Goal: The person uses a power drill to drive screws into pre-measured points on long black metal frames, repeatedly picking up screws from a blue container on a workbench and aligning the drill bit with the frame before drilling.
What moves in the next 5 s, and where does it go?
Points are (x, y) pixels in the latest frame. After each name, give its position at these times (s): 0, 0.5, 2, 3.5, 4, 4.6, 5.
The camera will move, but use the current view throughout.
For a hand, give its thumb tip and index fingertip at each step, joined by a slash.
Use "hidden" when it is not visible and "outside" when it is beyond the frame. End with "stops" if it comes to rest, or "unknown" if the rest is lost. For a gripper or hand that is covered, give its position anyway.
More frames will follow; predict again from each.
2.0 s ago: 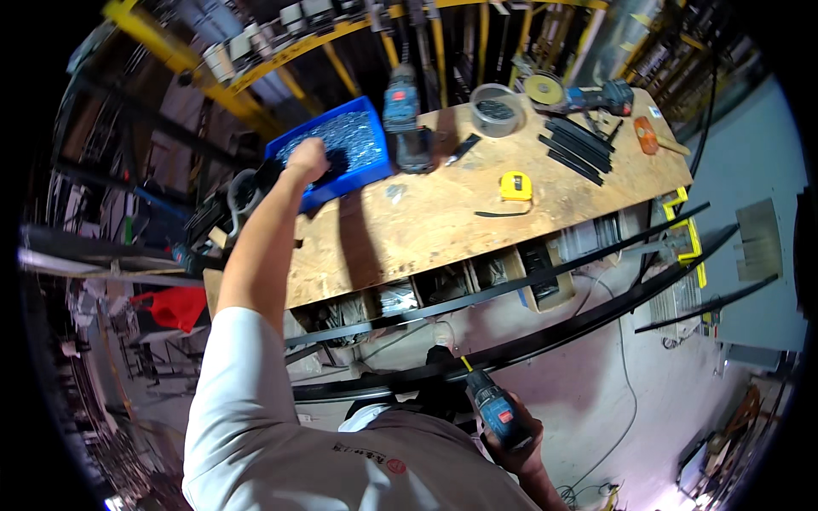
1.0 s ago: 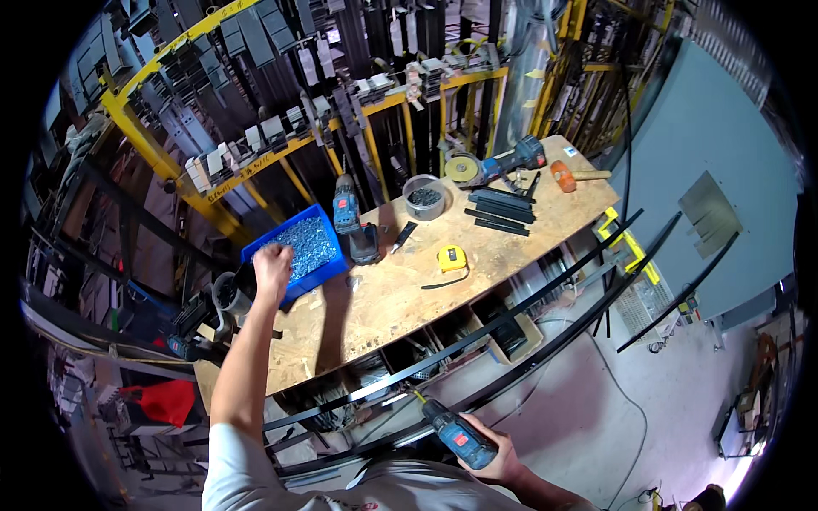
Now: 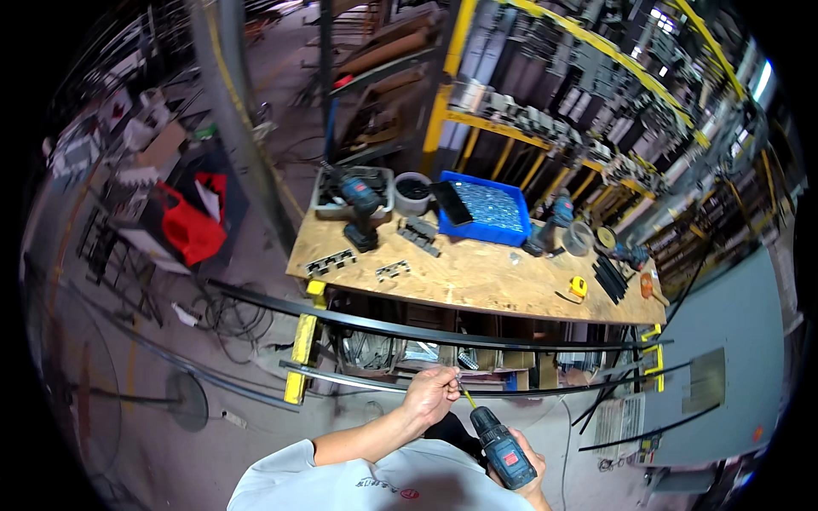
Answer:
blue cordless drill with yellow bit: (502, 450) (497, 432) (523, 437) (503, 402) (490, 391) (485, 389) (507, 397)
wide long black metal frame: (479, 392) (479, 392) (484, 389) (442, 394) (441, 391) (437, 392) (488, 391)
small silver screw: (460, 383) (445, 372) (483, 395) (471, 394) (472, 397) (471, 397) hidden
left hand: (452, 367)/(456, 371) (436, 361)/(438, 367) (458, 405)/(456, 393) (458, 402)/(458, 399) (459, 402)/(459, 397) (459, 405)/(459, 396) (455, 409)/(457, 400)
right hand: (486, 462)/(509, 430) (486, 444)/(500, 408) (518, 453)/(527, 424) (516, 420)/(512, 402) (516, 426)/(505, 398) (513, 422)/(500, 397) (521, 417)/(505, 383)

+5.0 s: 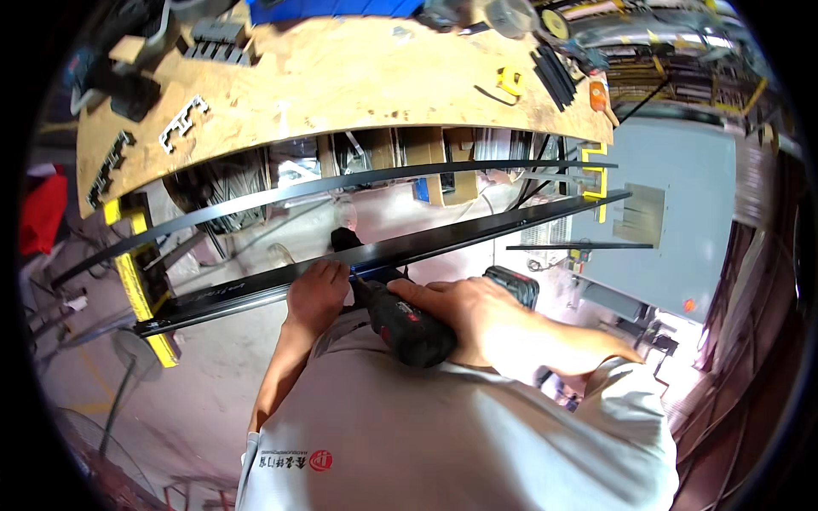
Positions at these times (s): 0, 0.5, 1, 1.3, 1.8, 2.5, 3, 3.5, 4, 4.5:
blue cordless drill with yellow bit: (409, 326) (384, 34) (342, 34) (357, 37) stops
wide long black metal frame: (383, 255) (440, 239) (430, 227) (404, 231) (481, 215) (617, 338) (666, 335) (667, 363) (660, 328) (669, 312)
left hand: (345, 286)/(343, 271) (322, 280)/(316, 260) (278, 285)/(280, 299) (233, 288)/(259, 292) (185, 281)/(209, 245) (616, 481)/(634, 448) (652, 337)/(651, 330) (651, 331)/(647, 324) (561, 245)/(557, 240) (483, 241)/(485, 244)
right hand: (438, 343)/(403, 281) (400, 83)/(442, 11) (385, 94)/(411, 45) (484, 239)/(495, 196) (538, 232)/(537, 230) (621, 328)/(608, 308) (642, 328)/(628, 319) (662, 343)/(653, 341) (661, 342)/(658, 341) (650, 312)/(648, 310)

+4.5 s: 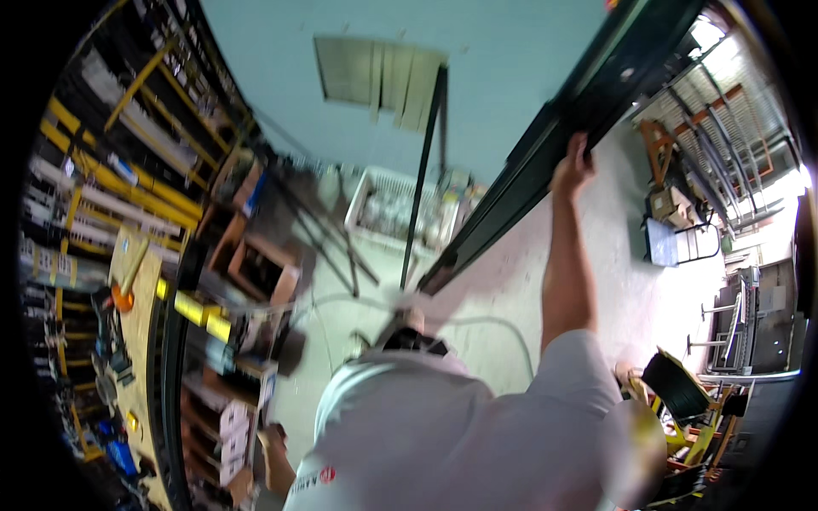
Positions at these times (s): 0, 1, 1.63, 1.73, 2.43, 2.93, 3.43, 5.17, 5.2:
wide long black metal frame: (582, 112) (565, 50) (561, 56) (555, 64) (510, 169) stops
narrow long black metal frame: (171, 377) (171, 377) (171, 377) (171, 377) (171, 377) (171, 377) (188, 419) (213, 401) (215, 402)
left hand: (274, 419)/(275, 421) (347, 333)/(350, 337) (335, 354)/(340, 358) (331, 374)/(337, 377) (333, 475)/(335, 477) (307, 478)/(313, 478) (204, 478)/(201, 466) (190, 463)/(192, 460) (190, 463)/(193, 460)
right hand: (582, 135)/(578, 129) (533, 125)/(529, 130) (528, 135)/(527, 147) (521, 144)/(524, 156) (376, 348)/(385, 346) (185, 360)/(163, 353) (142, 374)/(134, 371) (203, 387)/(199, 385) (205, 386)/(202, 384)

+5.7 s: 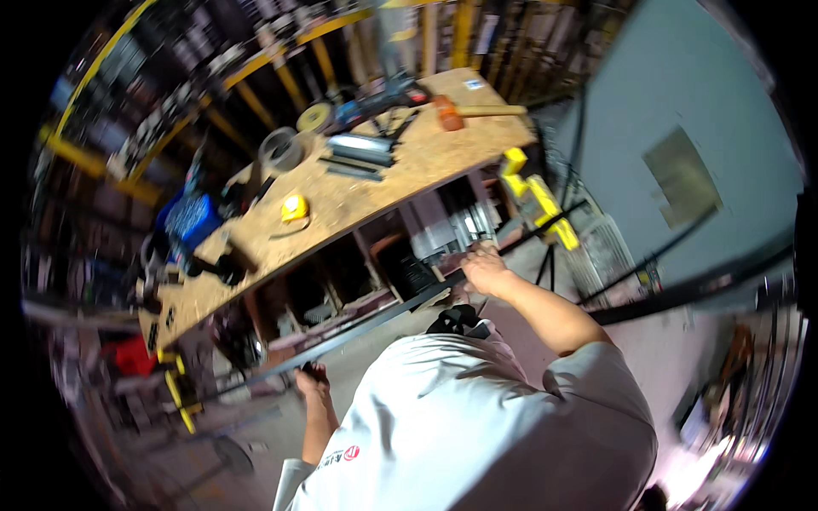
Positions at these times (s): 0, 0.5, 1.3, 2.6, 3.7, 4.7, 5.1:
narrow long black metal frame: (390, 313) (365, 321) (365, 321) (440, 287) (394, 317) (388, 319) (386, 325)
short black strip: (354, 172) (354, 172) (384, 216) (543, 241) (510, 246) stops
left hand: (295, 361)/(305, 363) (363, 382)/(369, 380) (333, 295)/(342, 298) (516, 267)/(515, 250) (481, 274)/(477, 261) stops
right hand: (469, 285)/(462, 267) (379, 186)/(385, 181) (381, 238)/(378, 233) (555, 240)/(553, 227) (534, 243)/(531, 234) (540, 239)/(535, 227) (545, 235)/(537, 219)

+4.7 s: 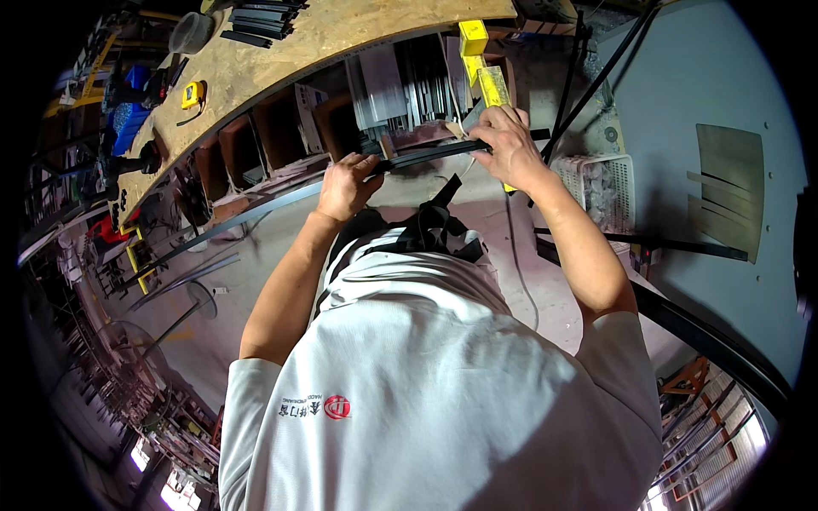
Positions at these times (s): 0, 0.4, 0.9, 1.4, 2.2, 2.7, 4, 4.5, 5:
blue cordless drill with yellow bit: (130, 164) (130, 164) (130, 164) (130, 164) (138, 185) (181, 222) (325, 376) (375, 364) (477, 323)
narrow long black metal frame: (313, 189) (315, 193) (279, 219) (279, 219) (279, 219) (279, 219) (279, 219) (279, 219) (357, 171)
small silver screw: hidden hidden hidden hidden hidden hidden (275, 261) (371, 234) (471, 199)
left hand: (379, 177)/(376, 161) (382, 180)/(383, 159) (213, 192)/(215, 192) (130, 125)/(130, 126) (142, 100)/(146, 98) (135, 104)/(138, 102) (259, 239)/(268, 259) (368, 209)/(375, 226) (448, 166)/(449, 157)
right hand: (479, 157)/(475, 139) (489, 154)/(480, 128) (388, 126)/(383, 100) (155, 173)/(145, 139) (150, 204)/(146, 192) (189, 250)/(190, 228) (331, 388)/(329, 362) (378, 363)/(396, 345) (459, 328)/(507, 296)

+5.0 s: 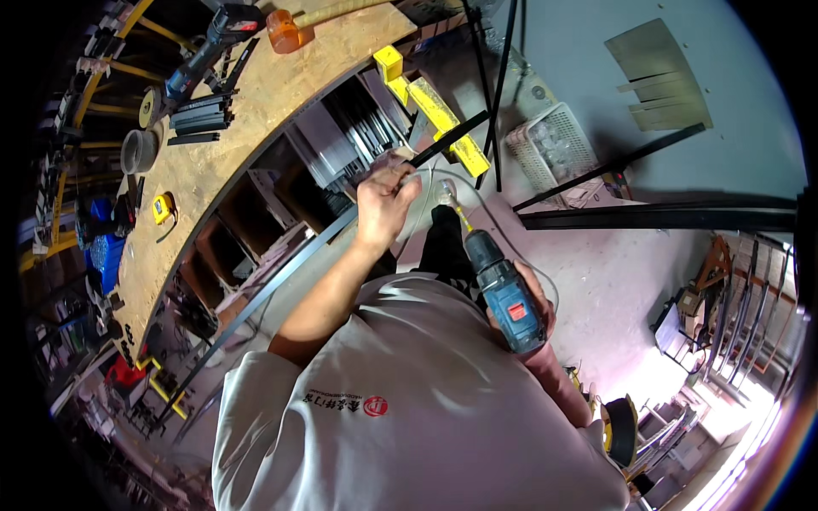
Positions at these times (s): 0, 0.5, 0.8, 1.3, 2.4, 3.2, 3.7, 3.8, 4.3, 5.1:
blue cordless drill with yellow bit: (505, 294) (540, 229) (535, 226) (508, 207) (485, 184) (463, 182) (455, 166) (453, 166) (452, 170) (520, 167)
narrow long black metal frame: (335, 230) (325, 266) (335, 266) (344, 260) (344, 261) (350, 277) (362, 302) (364, 304) (370, 309) (337, 269)
small silver screw: (450, 195) (469, 174) (466, 170) (446, 161) (430, 154) (429, 150) (430, 155) (430, 156) (432, 160) hidden
left hand: (418, 180)/(416, 173) (423, 179)/(416, 163) (431, 177)/(422, 162) (430, 178)/(421, 164) (427, 175)/(423, 161) (431, 179)/(425, 159) (432, 188)/(426, 166) (432, 187)/(426, 165) (435, 187)/(428, 166) (406, 202)/(395, 185)
right hand: (491, 308)/(518, 260) (532, 254)/(539, 208) (526, 251)/(541, 203) (510, 237)/(519, 181) (506, 218)/(487, 161) (482, 220)/(471, 165) (477, 211)/(468, 167) (474, 212)/(465, 166) (473, 215)/(463, 170) (537, 201)/(506, 143)

